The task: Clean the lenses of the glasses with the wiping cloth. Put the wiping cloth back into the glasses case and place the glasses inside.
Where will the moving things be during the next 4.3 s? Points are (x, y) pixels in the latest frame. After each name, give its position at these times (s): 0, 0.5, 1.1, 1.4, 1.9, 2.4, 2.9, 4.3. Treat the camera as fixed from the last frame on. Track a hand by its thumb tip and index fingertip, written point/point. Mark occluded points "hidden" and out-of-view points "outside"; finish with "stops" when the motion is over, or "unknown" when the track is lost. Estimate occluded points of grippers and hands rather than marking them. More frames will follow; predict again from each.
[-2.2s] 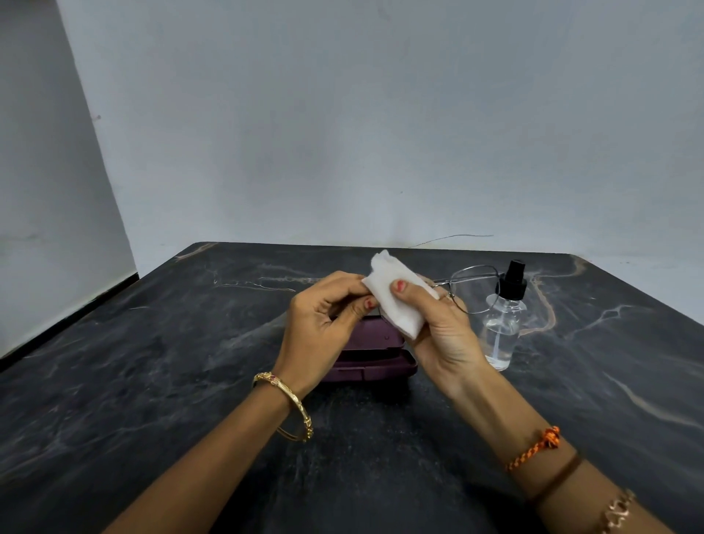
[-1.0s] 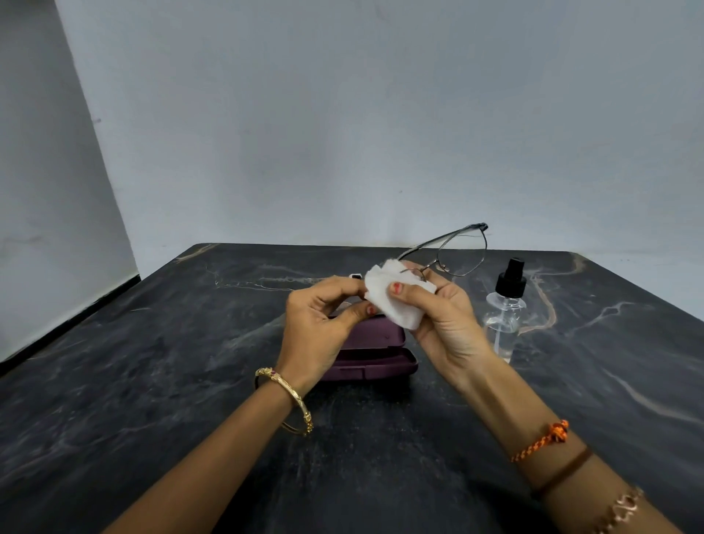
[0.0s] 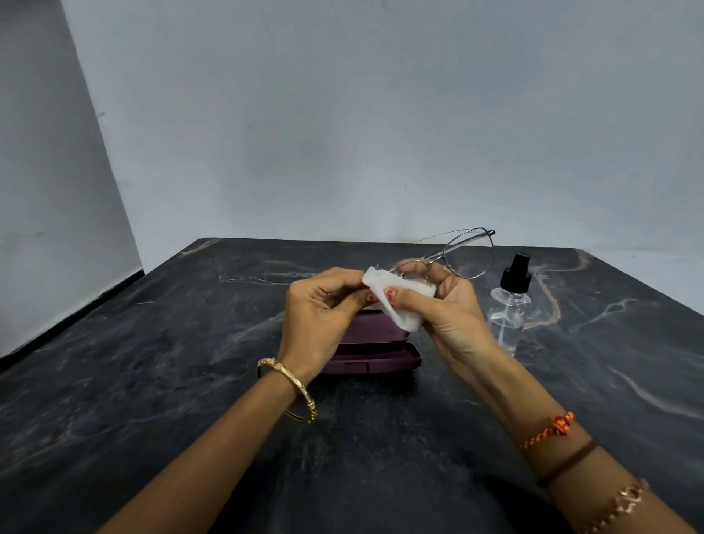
wire-frame glasses: (433, 263) (435, 259) (427, 277) (413, 260) (381, 261) (362, 248) (366, 258) (386, 270)
white wiping cloth: (398, 298) (413, 281) (388, 307) (396, 300) (418, 289) (429, 317) (434, 340) (439, 348)
left hand: (376, 293)/(383, 269) (373, 291)/(379, 275) (357, 283)/(371, 273) (352, 275)/(360, 267) (323, 263)/(333, 260) (304, 255)/(313, 255) (306, 258)/(313, 258) (325, 264)/(331, 259)
right hand: (382, 298)/(396, 272) (412, 269)/(404, 261) (371, 308)/(381, 280) (385, 297)/(395, 274) (412, 279)/(426, 264) (442, 299)/(437, 279) (458, 325)/(449, 296) (448, 247)/(428, 254)

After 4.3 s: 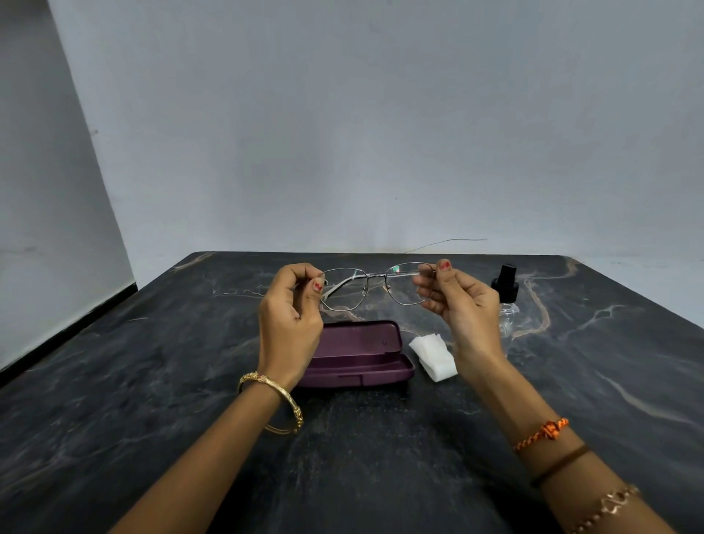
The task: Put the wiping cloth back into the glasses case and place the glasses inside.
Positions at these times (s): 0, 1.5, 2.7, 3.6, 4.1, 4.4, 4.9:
wire-frame glasses: (377, 283) (366, 299) (198, 364) (195, 379) (202, 379) stops
left hand: (318, 278)/(323, 273) (314, 283)/(319, 274) (176, 339)/(183, 338) (179, 339)/(189, 333) (172, 315)/(176, 309) (232, 307)/(232, 298) (310, 299)/(307, 299)
right hand: (437, 260)/(418, 267) (418, 289)/(410, 290) (252, 358)/(244, 351) (238, 394)/(236, 363) (225, 380)/(235, 363) (326, 310)/(325, 299) (446, 350)/(448, 354)

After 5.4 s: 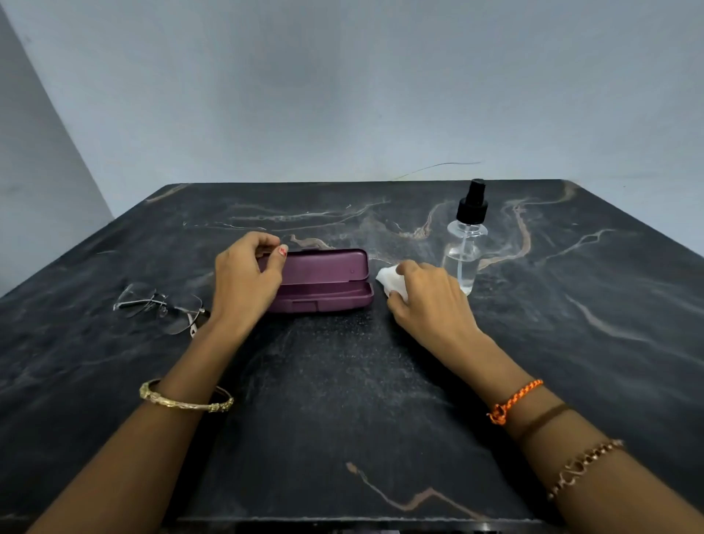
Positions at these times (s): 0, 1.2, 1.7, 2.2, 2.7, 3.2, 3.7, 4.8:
white wiping cloth: (392, 281) (366, 217) (317, 241) (309, 274) (311, 288) (311, 295) (310, 298) (316, 294)
left hand: (281, 243)/(278, 235) (305, 232)/(309, 231) (264, 224)/(262, 216) (263, 251)/(259, 245) (274, 284)/(265, 274) (273, 300)/(267, 283) (270, 299)/(263, 257) (275, 277)/(258, 246)
right hand: (394, 283)/(399, 269) (375, 215)/(367, 200) (357, 224)/(354, 234) (339, 265)/(348, 265) (346, 282)/(353, 273) (355, 293)/(354, 279) (353, 299)/(351, 293) (356, 284)/(375, 292)

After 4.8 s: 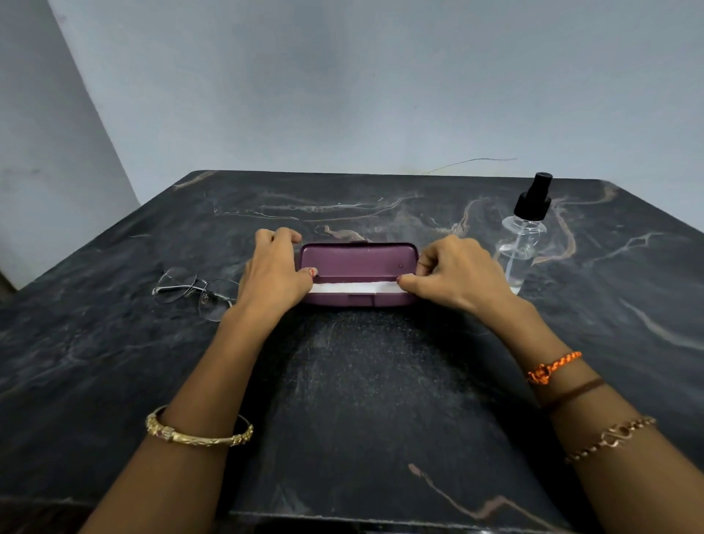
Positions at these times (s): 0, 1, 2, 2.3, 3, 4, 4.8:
wire-frame glasses: (196, 293) (196, 293) (200, 284) (237, 252) (362, 244) (357, 286) (356, 288)
left hand: (315, 268)/(297, 236) (128, 248)/(146, 238) (148, 266)/(163, 263) (175, 236)/(180, 229) (298, 238)/(299, 220) (308, 283)/(312, 276) (323, 318)/(310, 259)
right hand: (401, 278)/(422, 288) (256, 300)/(265, 283) (258, 290)/(264, 293) (306, 247)/(307, 251) (419, 244)/(422, 255) (413, 284)/(410, 281) (413, 274)/(419, 265)

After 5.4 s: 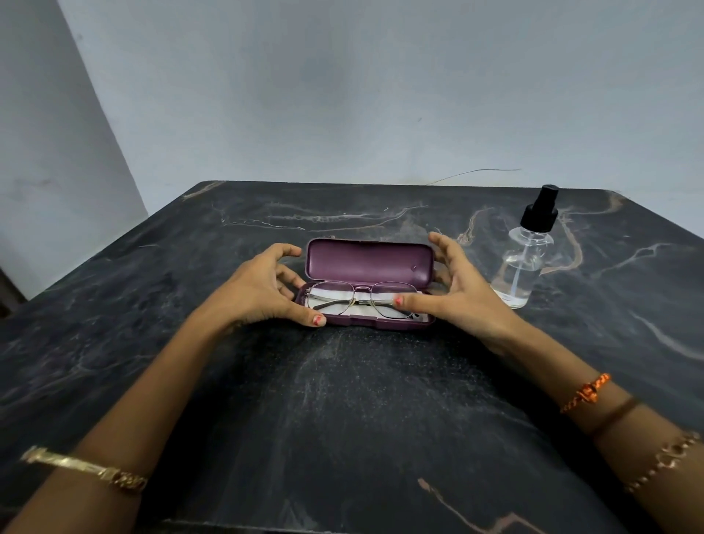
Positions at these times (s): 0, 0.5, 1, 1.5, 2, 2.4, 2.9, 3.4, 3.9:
left hand: (324, 324)/(309, 251) (328, 318)/(315, 241) (340, 321)/(347, 241) (345, 317)/(350, 274) (346, 315)/(350, 277) (345, 312)/(348, 277) (351, 315)/(339, 245) (348, 295)/(327, 243) (349, 286)/(324, 265)
right hand: (397, 306)/(420, 227) (394, 326)/(393, 261) (394, 316)/(382, 270) (397, 316)/(387, 272) (400, 315)/(389, 272) (396, 315)/(385, 274) (389, 313)/(397, 242) (380, 322)/(385, 251) (383, 310)/(396, 257)

